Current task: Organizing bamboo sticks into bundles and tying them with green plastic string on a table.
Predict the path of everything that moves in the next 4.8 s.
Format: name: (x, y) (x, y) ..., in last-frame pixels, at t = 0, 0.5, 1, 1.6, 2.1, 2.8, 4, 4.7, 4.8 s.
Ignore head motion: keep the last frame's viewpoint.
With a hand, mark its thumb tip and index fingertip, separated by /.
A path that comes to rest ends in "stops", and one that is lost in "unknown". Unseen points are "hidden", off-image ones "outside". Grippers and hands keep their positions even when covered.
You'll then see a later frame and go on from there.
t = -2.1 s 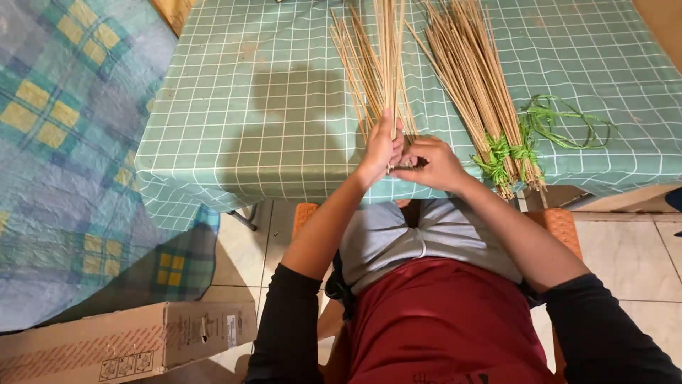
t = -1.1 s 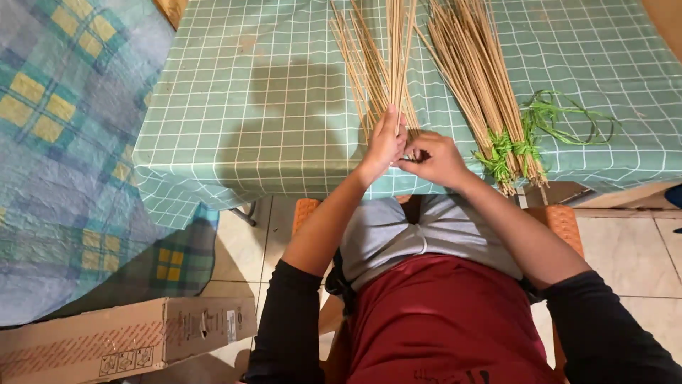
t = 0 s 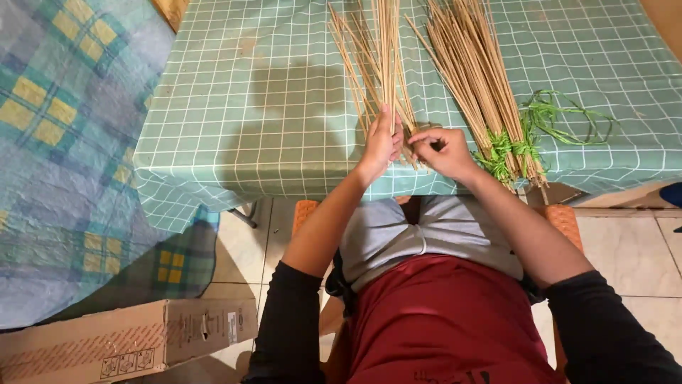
untied bunch of bamboo sticks: (388, 75) (386, 74) (381, 73) (392, 75) (395, 74) (385, 74) (376, 72) (374, 65) (372, 66)
single bamboo stick: hidden hidden hidden hidden hidden hidden (334, 104) (355, 72) (398, 59)
left hand: (382, 105)/(399, 121) (382, 104)/(398, 121) (398, 104)/(395, 120) (420, 118)/(413, 107) (415, 116)/(413, 122) (396, 107)/(403, 128) (385, 100)/(391, 124) stops
right hand: (416, 144)/(406, 139) (412, 142)/(407, 138) (405, 147)/(404, 141) (403, 150)/(404, 148) (405, 150)/(404, 153) (417, 133)/(411, 133) (429, 133)/(430, 130) (436, 127)/(430, 125) (443, 122)/(439, 117)

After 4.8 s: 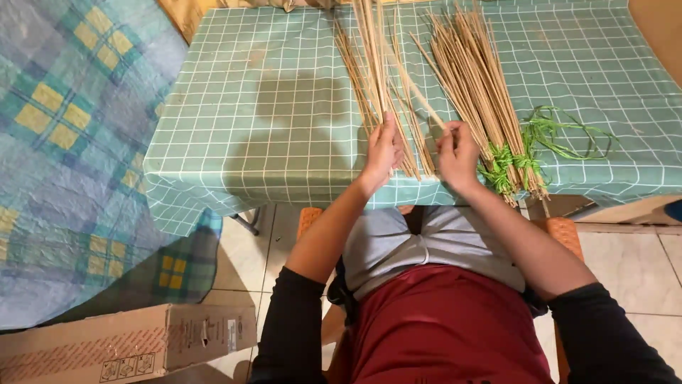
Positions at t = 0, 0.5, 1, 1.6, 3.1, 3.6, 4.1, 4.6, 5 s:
untied bunch of bamboo sticks: (378, 79) (376, 81) (373, 81) (376, 82) (333, 76) (326, 77) (309, 75) (309, 75) (304, 71)
loose pile of bamboo sticks: (370, 94) (370, 94) (370, 94) (370, 94) (393, 95) (389, 95) (381, 95) (372, 88) (371, 87)
single bamboo stick: (403, 73) (428, 86) hidden hidden hidden hidden hidden hidden hidden
left hand: (388, 115)/(396, 136) (384, 114)/(395, 133) (388, 114)/(402, 134) (385, 111)/(397, 116) (342, 103)/(360, 125) (336, 101)/(354, 120) (325, 99)/(344, 116) stops
right hand: (446, 133)/(442, 129) (455, 131)/(457, 124) (411, 163)/(412, 156) (403, 173)/(409, 150) (391, 181)/(384, 169) (400, 172)/(391, 171) (392, 164)/(395, 165) (377, 140)/(384, 140) (394, 144)/(399, 140)

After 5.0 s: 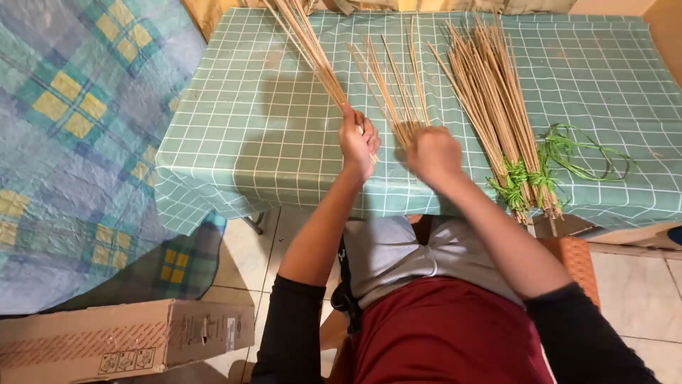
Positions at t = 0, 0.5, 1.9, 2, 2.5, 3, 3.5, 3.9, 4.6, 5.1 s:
untied bunch of bamboo sticks: (325, 75) (322, 78) (376, 90) (378, 89) (401, 94) (401, 98) (418, 102) (401, 104) (416, 112) (417, 108)
loose pile of bamboo sticks: (399, 96) (400, 102) (448, 116) stops
a few bamboo sticks: hidden hidden (422, 113) (419, 110) (408, 97) hidden hidden hidden hidden hidden
left hand: (342, 104)/(361, 124) (339, 107)/(356, 125) (378, 116)/(391, 137) (380, 116)/(392, 137) (410, 131)/(431, 142) (409, 125)/(419, 134) (433, 137)/(430, 163) (418, 128)/(428, 152) (436, 141)/(447, 162) (410, 124)/(430, 153)
right hand: (409, 153)/(414, 150) (406, 158)/(419, 153) (443, 183)/(449, 186) (445, 178)/(448, 179) (438, 179)/(432, 185) (410, 227)/(413, 202) (426, 199)/(431, 198) (421, 199)/(433, 198) (420, 189)/(427, 186) (422, 200)/(430, 214)

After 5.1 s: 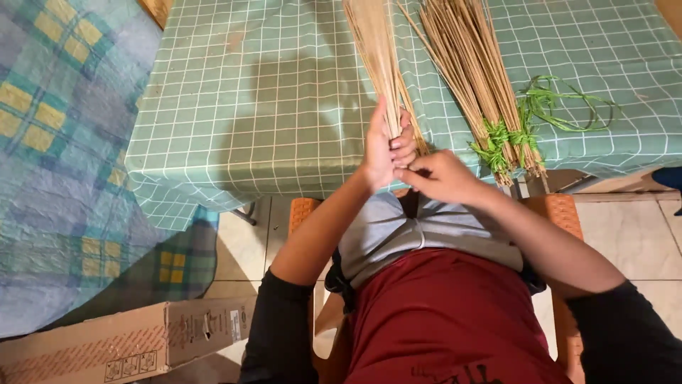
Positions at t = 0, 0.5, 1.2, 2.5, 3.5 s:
untied bunch of bamboo sticks: (385, 77) (375, 77) (373, 76) (369, 81) (371, 88)
left hand: (378, 95)/(404, 124) (366, 93)/(390, 120) (365, 98)/(389, 123) (393, 106)/(396, 113) (384, 103)/(399, 118)
right hand: (401, 174)/(412, 188) (405, 167)/(435, 157) (448, 127)/(443, 137) (397, 172)/(409, 184) (405, 183)/(405, 185)

